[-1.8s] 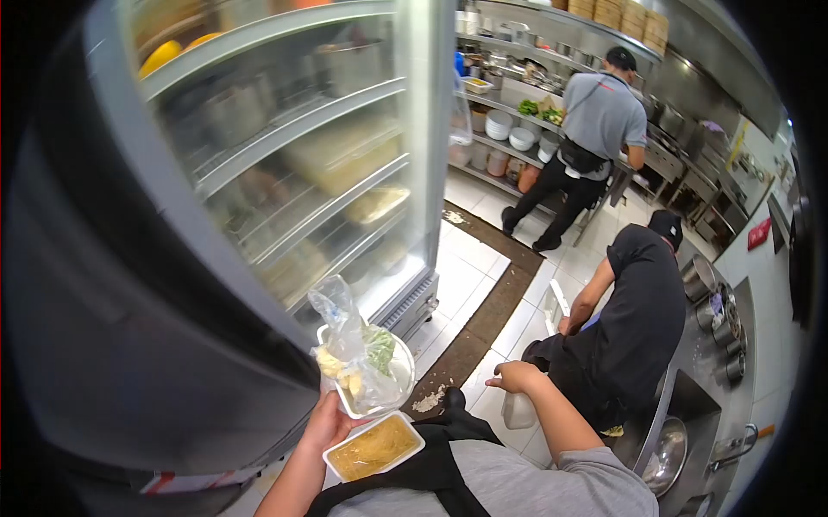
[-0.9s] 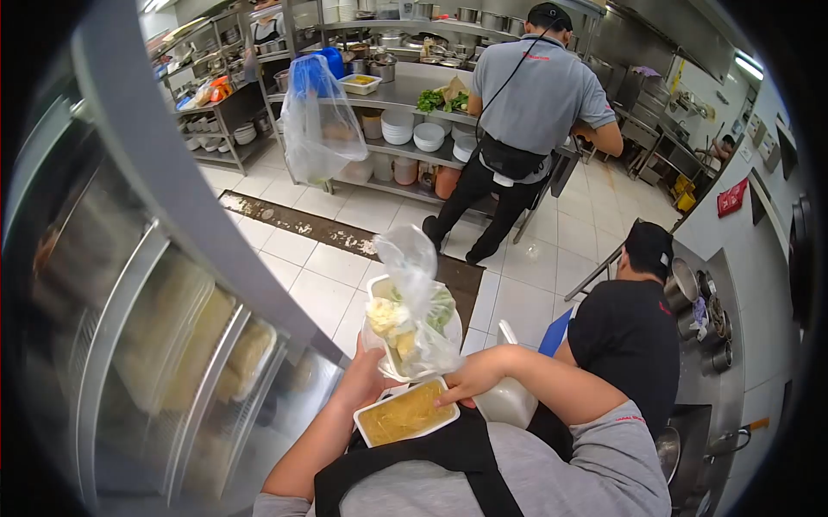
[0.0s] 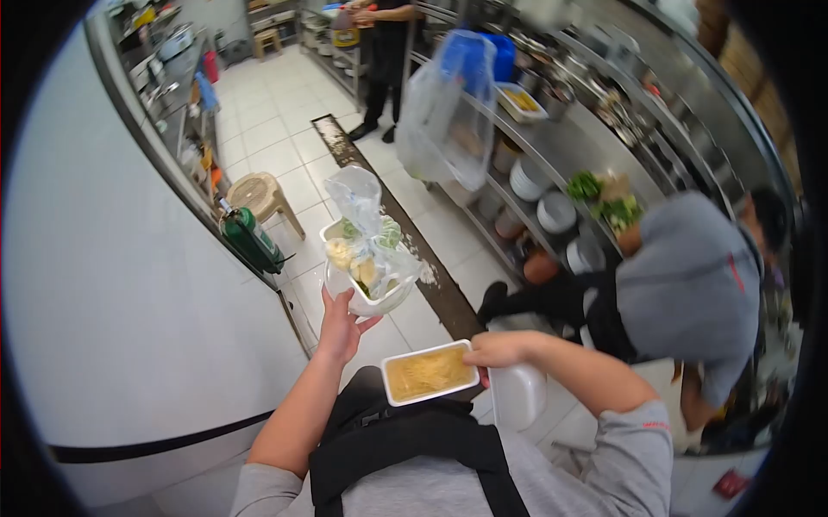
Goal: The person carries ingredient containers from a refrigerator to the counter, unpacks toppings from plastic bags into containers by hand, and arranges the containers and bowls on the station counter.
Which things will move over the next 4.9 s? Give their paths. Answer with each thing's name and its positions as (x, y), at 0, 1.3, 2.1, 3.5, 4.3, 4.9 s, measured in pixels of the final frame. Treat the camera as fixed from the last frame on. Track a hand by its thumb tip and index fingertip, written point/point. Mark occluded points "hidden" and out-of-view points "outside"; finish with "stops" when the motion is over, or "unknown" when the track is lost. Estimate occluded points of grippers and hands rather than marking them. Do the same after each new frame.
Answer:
white tray of shredded ginger: (430, 372) (356, 90) (274, 57) (152, 83) (136, 95) (139, 97)
white tray of chopped green onions: (362, 274) (214, 145) (184, 106) (160, 108) stops
round translucent plastic tub: (374, 286) (225, 158) (186, 119) (169, 116) stops
clear plastic bags of toppings: (364, 239) (204, 139) (172, 106) (153, 110) stops
empty translucent white container: (516, 394) hidden (305, 57) (177, 87) stops
left hand: (349, 290)/(340, 275) (218, 150)/(212, 164) (184, 110)/(181, 120) (173, 105)/(181, 120) (257, 89)/(262, 80) (229, 87)/(236, 81)
right hand: (464, 362)/(484, 381) (373, 92)/(376, 99) (288, 57)/(290, 60) (158, 82)/(162, 83) (140, 96)/(142, 97) (139, 98)/(143, 98)

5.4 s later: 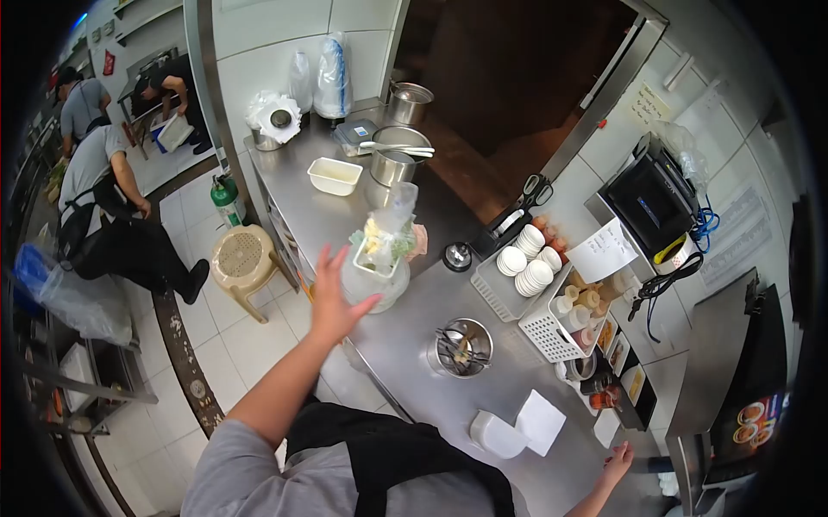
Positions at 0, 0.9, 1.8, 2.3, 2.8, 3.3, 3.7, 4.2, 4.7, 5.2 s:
clear plastic bags of toppings: (388, 229) (392, 224) (355, 198) stops
left hand: (377, 296)/(345, 248) (332, 263)/(328, 220) (158, 291)/(152, 276) (179, 237)/(180, 225) (160, 252)/(155, 245) (156, 304)/(157, 300) (123, 268)/(124, 270) (113, 189)/(113, 186) (107, 219)/(106, 223) (121, 158)/(121, 161)
right hand: (628, 440)/(621, 442) (386, 213)/(390, 206) (263, 202)/(273, 194) (272, 223)/(275, 205) (281, 224)/(280, 200) (222, 192)/(218, 179) (163, 179)/(163, 174) (200, 206)/(207, 210) (183, 123)/(185, 124) (159, 127)/(159, 130)

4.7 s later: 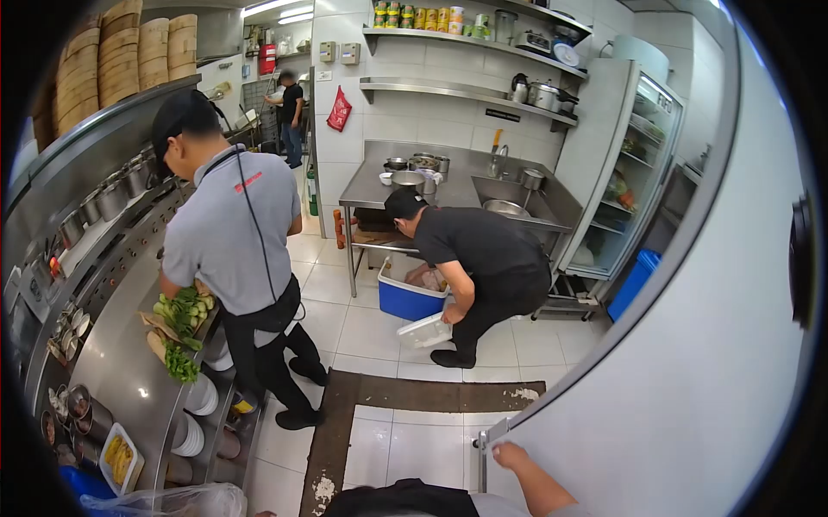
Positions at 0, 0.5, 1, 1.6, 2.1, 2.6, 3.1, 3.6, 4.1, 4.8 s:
white bowl of brown sauce: (387, 177) (387, 177) (387, 177) (389, 179) (351, 179) (350, 319) outside outside hidden hidden
left hand: (282, 516)/(276, 511) (331, 401)/(329, 398) (297, 249)/(292, 246) (255, 207)/(249, 207) (262, 229)/(255, 227) (440, 468)/(433, 476) (488, 477)/(491, 484) (465, 515)/(470, 515) unknown
right hand: (492, 457)/(491, 452) (427, 385)/(424, 385) (358, 191)/(360, 191) (387, 181)/(389, 187) (349, 189)/(353, 185) (361, 323)/(350, 318) outside outside unknown

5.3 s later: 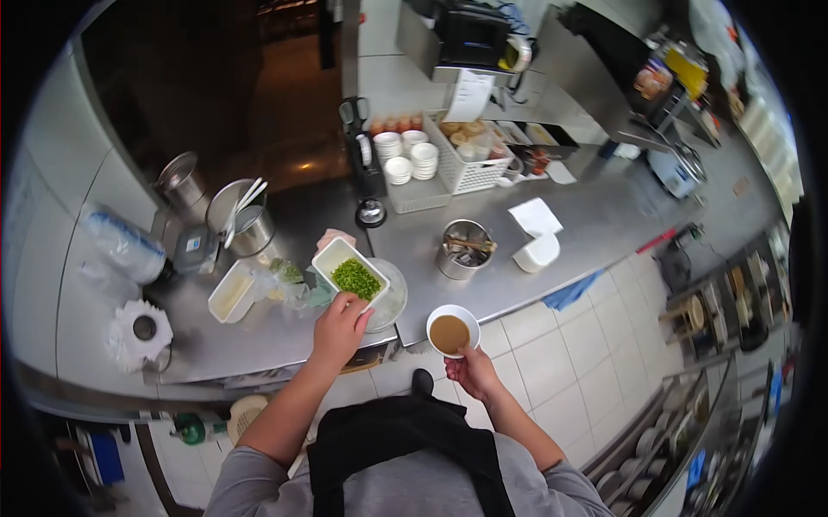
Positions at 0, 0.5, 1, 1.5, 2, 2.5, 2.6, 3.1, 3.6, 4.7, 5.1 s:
white tray of chopped green onions: (351, 274) (303, 342) (310, 326) (301, 314) stops
clear plastic bags of toppings: (281, 280) (281, 280) (281, 280) (277, 264) (278, 260) (275, 264) (274, 265) (271, 267) (272, 265) (287, 267) (284, 268)
white bowl of brown sauce: (452, 331) (412, 238) stops
left hand: (369, 316)/(363, 305) (327, 377)/(323, 371) (291, 351)/(284, 334) (267, 273)/(266, 261) (271, 263)/(267, 256) (267, 264)/(263, 258) (266, 266)/(264, 261) (267, 267)/(265, 264) (267, 266)/(263, 260) (288, 273)/(279, 255) (288, 276)/(279, 260)
right hand: (458, 349)/(453, 344) (432, 263)/(425, 264) (313, 276)/(308, 270) (280, 261)/(282, 260) (272, 248)/(272, 242) (274, 264)/(268, 254) (276, 265)/(269, 256) (268, 265)/(259, 257) (272, 268)/(265, 256) (287, 276)/(280, 261) (284, 280)/(278, 265)

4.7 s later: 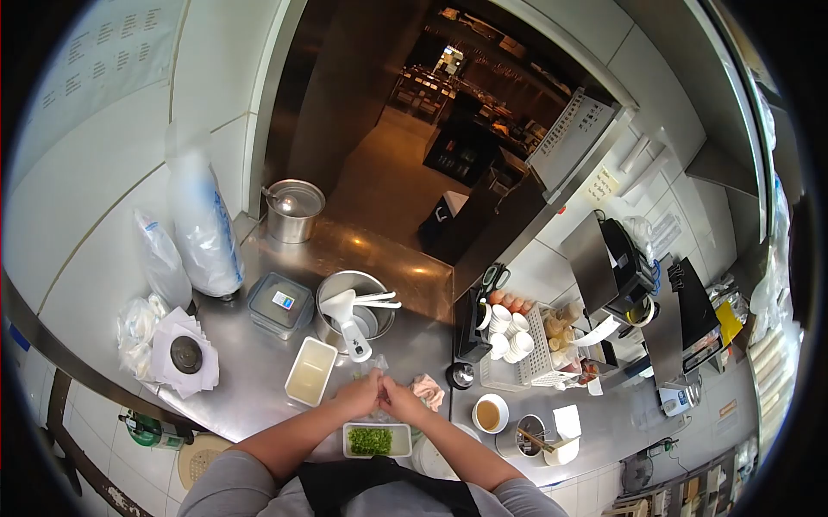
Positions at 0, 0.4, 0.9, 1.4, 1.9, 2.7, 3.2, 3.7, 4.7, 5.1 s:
left hand: (378, 397)/(377, 377) (379, 401)/(376, 382) (377, 399)/(379, 375) (372, 397)/(375, 376) (375, 398)/(376, 372) (377, 397)/(379, 375) (374, 390)/(377, 374) (376, 401)/(373, 394) (377, 398)/(373, 386) (377, 396)/(374, 384)

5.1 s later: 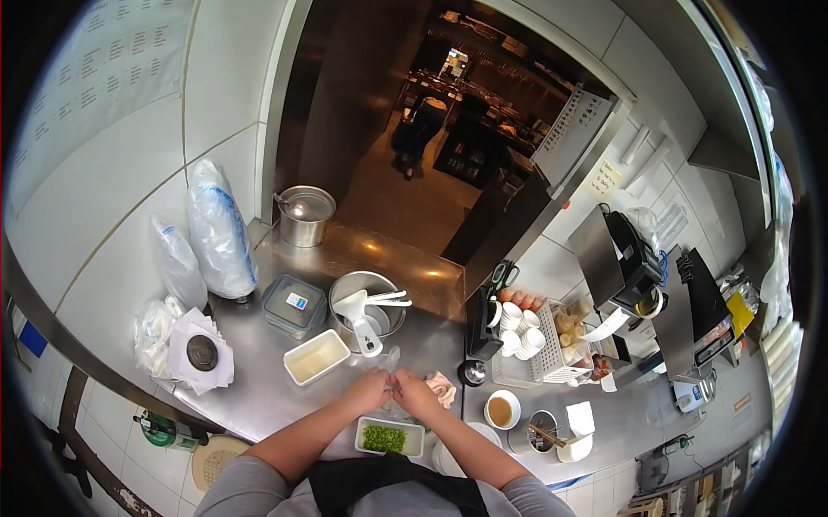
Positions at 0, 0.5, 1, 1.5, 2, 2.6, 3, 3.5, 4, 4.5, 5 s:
clear plastic bags of toppings: (389, 384) (391, 385) (390, 372) (393, 374) (398, 378) (409, 377) (415, 371) (415, 371) (420, 373) (420, 377) (418, 380)
left hand: (389, 393)/(386, 381) (387, 396)/(387, 382) (386, 392)/(387, 373) (390, 389)/(392, 365) (394, 392)/(396, 370) (403, 390)/(405, 366) (406, 385)/(417, 350) (405, 391)/(414, 358) (411, 389)/(422, 351) (413, 392)/(421, 360) (409, 388)/(415, 353)
right hand: (393, 390)/(394, 381) (391, 396)/(393, 388) (388, 397)/(384, 387) (390, 396)/(387, 382) (393, 398)/(393, 384) (399, 399)/(401, 382) (402, 394)/(402, 375) (402, 398)/(402, 382) (407, 398)/(411, 386) (411, 402)/(418, 393) (412, 395)/(422, 383)

